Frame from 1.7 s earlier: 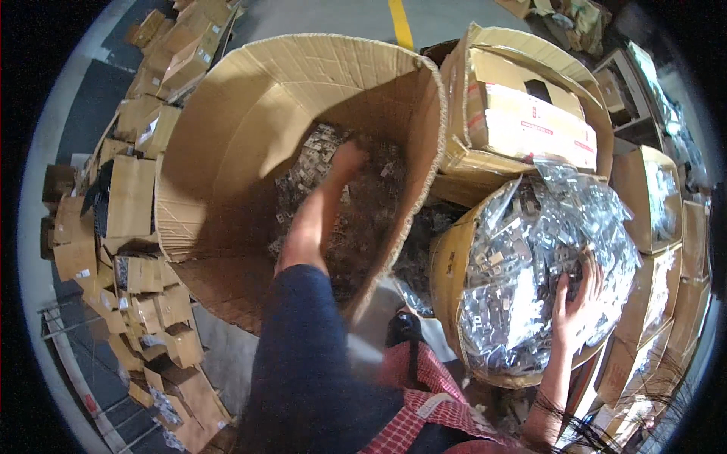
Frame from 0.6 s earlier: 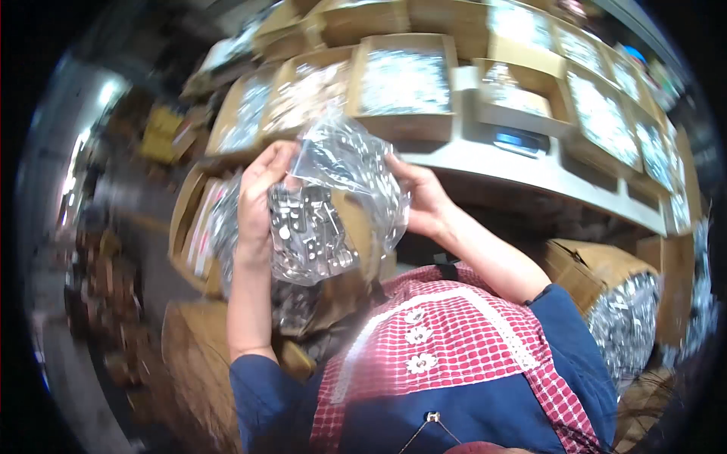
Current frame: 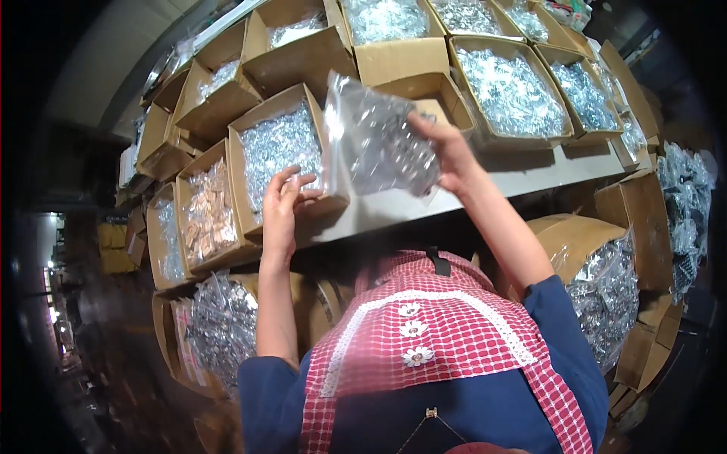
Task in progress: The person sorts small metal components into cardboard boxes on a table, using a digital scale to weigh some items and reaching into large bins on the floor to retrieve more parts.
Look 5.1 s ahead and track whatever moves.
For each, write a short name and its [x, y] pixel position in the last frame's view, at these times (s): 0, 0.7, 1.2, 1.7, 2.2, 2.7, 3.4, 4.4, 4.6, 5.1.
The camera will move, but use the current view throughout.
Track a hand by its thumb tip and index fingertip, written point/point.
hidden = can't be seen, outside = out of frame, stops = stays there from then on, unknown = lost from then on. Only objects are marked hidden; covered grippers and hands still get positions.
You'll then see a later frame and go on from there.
clear zip bag of metal plates: [381, 138] [410, 124] [410, 124] [410, 124] [414, 128] [549, 45] [596, 40] [577, 31] stops
small open cardboard box: [423, 107] [423, 107] [423, 107] [423, 107] [414, 134] [548, 52] [602, 46] [590, 19] [600, 23] [589, 3]
left hand: [295, 177]/[300, 169] [305, 158]/[306, 146] [314, 141]/[317, 130] [352, 145]/[336, 142] [351, 180]/[342, 154] [370, 59]/[356, 55] [304, 177]/[279, 167] [314, 168]/[297, 163] [311, 168]/[297, 163] [318, 158]/[300, 158]
right hand: [414, 116]/[388, 117] [544, 148]/[545, 140] [518, 136]/[503, 148] [487, 142]/[475, 158] [487, 133]/[478, 128] [608, 101]/[584, 91] [601, 46]/[621, 64] [591, 30]/[605, 25] [602, 34]/[617, 29] [622, 31]/[619, 30]

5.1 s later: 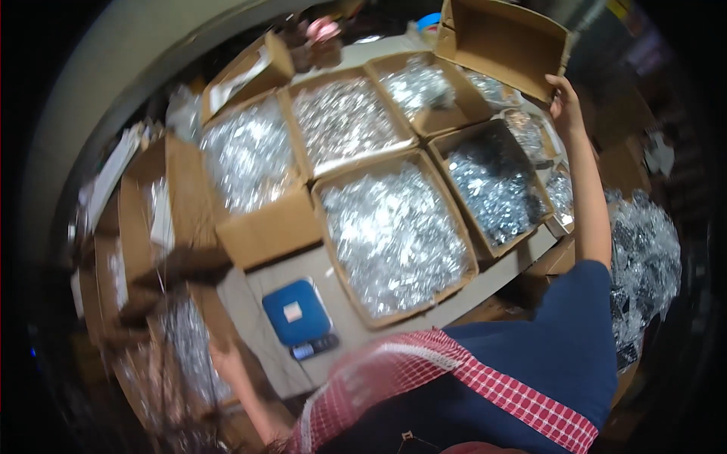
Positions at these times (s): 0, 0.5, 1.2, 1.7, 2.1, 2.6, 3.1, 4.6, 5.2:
small open cardboard box: [502, 45] [266, 310] [288, 317] stops
small clear packets with metal rings: hidden hidden hidden hidden [88, 261] [128, 236] [138, 191] [283, 325] [283, 325]
small clear packets of silver screws: hidden hidden hidden hidden hidden hidden hidden [265, 162] [325, 123]
left hand: [229, 337]/[214, 336] [224, 346]/[223, 324] [121, 318]/[112, 302] [120, 262]/[117, 263] [80, 255]/[80, 253] [126, 241]/[126, 235] [129, 162]/[127, 180] [269, 160]/[268, 154] [331, 122]/[325, 119]
right hand: [551, 78]/[546, 75] [318, 286]/[326, 277] [368, 277]/[378, 259] [443, 264]/[444, 255] [437, 267]/[437, 257] [424, 269]/[424, 260] [414, 275]/[417, 266] [388, 295]/[386, 286] [440, 265]/[437, 257]

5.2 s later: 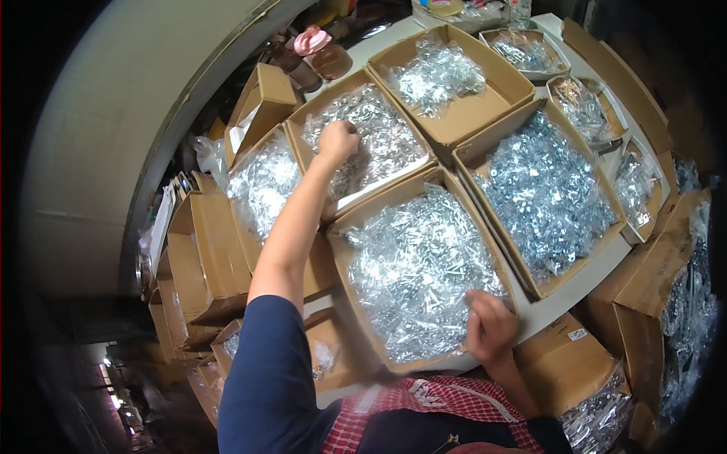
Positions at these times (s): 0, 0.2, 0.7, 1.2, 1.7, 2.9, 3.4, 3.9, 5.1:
small clear packets of silver screws: [352, 136] [353, 120] [436, 105] [345, 274] [342, 354] hidden hidden hidden hidden
left hand: [357, 135]/[352, 131] [353, 104]/[359, 108] [443, 109]/[428, 109] [338, 263]/[347, 269] [334, 365]/[342, 340] [255, 332]/[245, 324] [216, 355]/[216, 352] [213, 365]/[215, 362] [214, 373]/[214, 371]
right hand: [480, 311]/[474, 303] [480, 310]/[474, 301] [476, 313]/[471, 306] [598, 217]/[596, 203] [589, 136]/[581, 127] [303, 326]/[300, 317] [421, 303]/[419, 287] [418, 295]/[419, 278] [479, 255]/[477, 242]

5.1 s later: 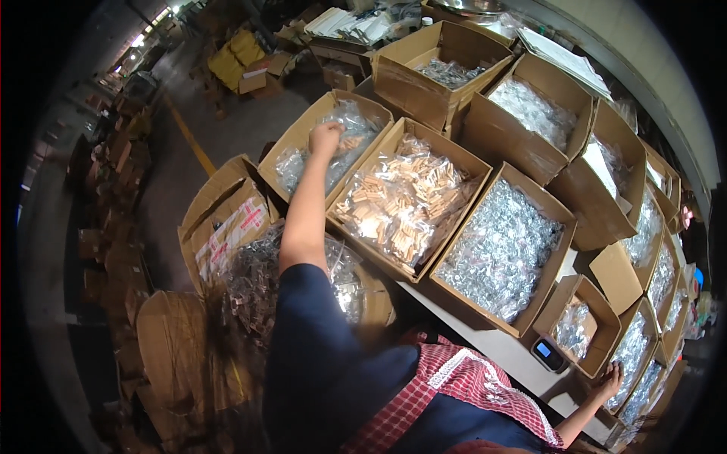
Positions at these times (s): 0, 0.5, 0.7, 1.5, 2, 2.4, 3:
small packets of wooden dowels and screws: [350, 136] [452, 182] [537, 265] hidden hidden hidden hidden
clear zip bag of metal plates: hidden hidden hidden hidden hidden [207, 355] [231, 324]
left hand: [340, 131]/[339, 128] [465, 133]/[468, 161] [570, 241]/[565, 252] [349, 368]/[356, 360] [173, 413]/[176, 407] [204, 363]/[202, 353] [237, 353]/[241, 335]
right hand: [619, 368]/[621, 362] [615, 371]/[619, 364] [615, 363]/[621, 356] [597, 390]/[599, 381] [325, 409]/[319, 393] [306, 378]/[307, 364] [318, 351]/[331, 337]

